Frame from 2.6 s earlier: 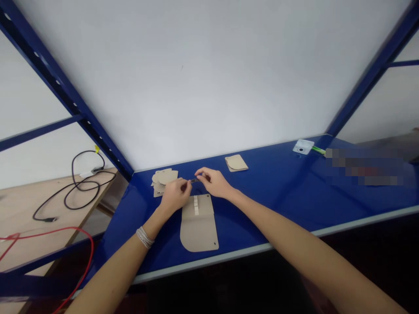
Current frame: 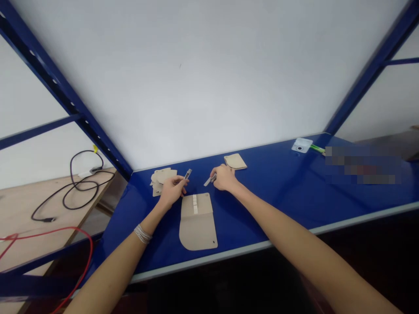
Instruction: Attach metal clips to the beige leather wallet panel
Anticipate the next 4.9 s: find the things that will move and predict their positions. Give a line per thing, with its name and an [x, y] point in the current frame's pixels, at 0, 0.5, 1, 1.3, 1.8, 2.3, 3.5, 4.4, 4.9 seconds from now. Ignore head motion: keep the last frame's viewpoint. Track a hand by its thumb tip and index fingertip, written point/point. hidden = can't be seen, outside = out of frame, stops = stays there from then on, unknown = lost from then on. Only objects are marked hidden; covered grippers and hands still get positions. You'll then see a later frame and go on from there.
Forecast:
left hand: [187, 180]/[188, 182] [191, 180]/[190, 182] [191, 180]/[191, 181] [192, 180]/[190, 179] [194, 182]/[189, 180] stops
right hand: [214, 182]/[211, 178] [214, 182]/[211, 179] [213, 182]/[209, 180] [212, 183]/[208, 181] [205, 179]/[204, 178] [191, 189]/[191, 182] [191, 189]/[191, 184] [193, 188]/[191, 185] [194, 189]/[193, 188]

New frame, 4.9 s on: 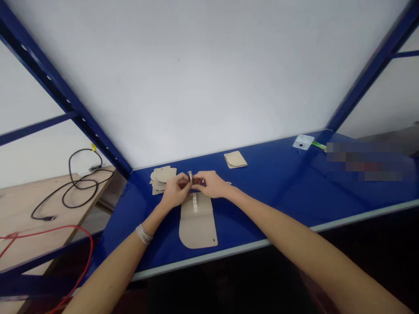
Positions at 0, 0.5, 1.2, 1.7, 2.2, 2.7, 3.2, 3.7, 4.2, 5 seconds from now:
left hand: [194, 183]/[190, 185] [193, 182]/[190, 183] [191, 180]/[188, 183] [192, 181]/[189, 180] [192, 181]/[189, 183] [192, 181]/[189, 182] [192, 180]/[190, 179] [192, 180]/[188, 174] [193, 182]/[193, 175] [195, 180]/[193, 175]
right hand: [194, 187]/[192, 186] [193, 186]/[192, 186] [192, 184]/[194, 186] [192, 185]/[192, 184] [192, 186]/[192, 184] [192, 184]/[193, 184] [196, 176]/[195, 177] [210, 179]/[206, 177] [209, 183]/[203, 182] [202, 181]/[196, 182]

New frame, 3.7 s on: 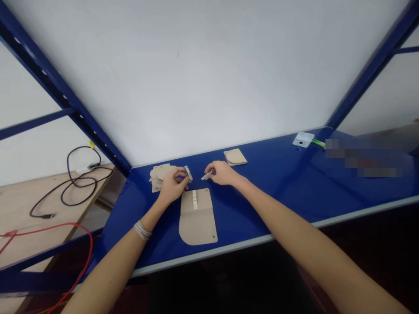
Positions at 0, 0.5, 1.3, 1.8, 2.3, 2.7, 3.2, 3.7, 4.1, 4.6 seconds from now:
silver metal clip: [189, 173] [191, 177] [192, 178] [190, 176] [193, 179] [193, 179] [195, 183] stops
left hand: [191, 178]/[187, 172] [192, 179]/[193, 172] [195, 178]/[192, 172] [193, 176]/[189, 177] [195, 179]/[192, 181] [195, 180]/[193, 182] [195, 182]/[194, 183] [196, 185]/[196, 184] stops
right hand: [210, 177]/[206, 174] [209, 181]/[203, 179] [202, 179]/[196, 180] [198, 177]/[194, 177] [199, 181]/[197, 179] [202, 170]/[200, 167] [200, 186]/[200, 181] [198, 187]/[198, 182] stops

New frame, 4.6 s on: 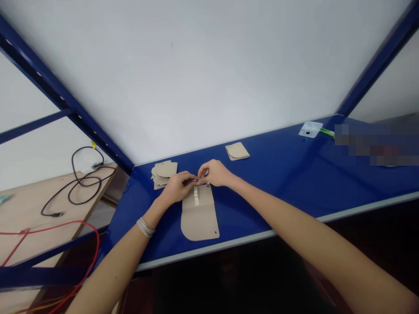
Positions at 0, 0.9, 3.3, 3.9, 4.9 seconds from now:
right hand: [196, 185]/[199, 178] [199, 186]/[198, 180] [328, 133]/[352, 123] [196, 181]/[195, 177] [199, 174]/[198, 174]

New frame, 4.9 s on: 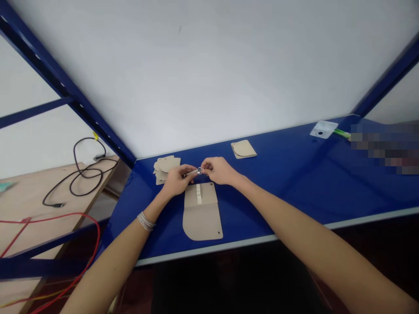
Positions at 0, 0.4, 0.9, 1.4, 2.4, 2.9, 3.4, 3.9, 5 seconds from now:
right hand: [203, 171]/[202, 171] [204, 171]/[202, 171] [204, 170]/[200, 170] [203, 169]/[200, 169] [202, 173]/[198, 175] [202, 174]/[197, 175] [200, 176]/[197, 177] [200, 174]/[197, 175] [196, 176]/[193, 175]

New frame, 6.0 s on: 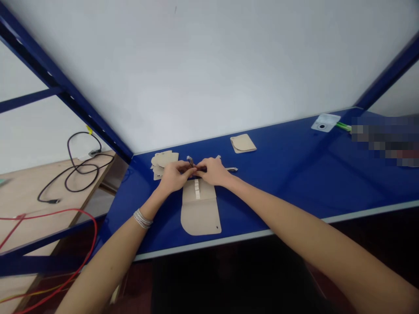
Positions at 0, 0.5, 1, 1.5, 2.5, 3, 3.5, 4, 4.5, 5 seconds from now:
left hand: [196, 168]/[196, 170] [198, 170]/[194, 175] [197, 171]/[195, 174] [198, 173]/[194, 175] [198, 171]/[192, 177] [198, 170]/[192, 176] [199, 170]/[192, 176] [199, 172]/[191, 178] [198, 171]/[194, 169] [197, 171]/[192, 172]
right hand: [194, 172]/[195, 173] [201, 170]/[193, 163] [194, 166]/[192, 163] [195, 168]/[194, 165] stops

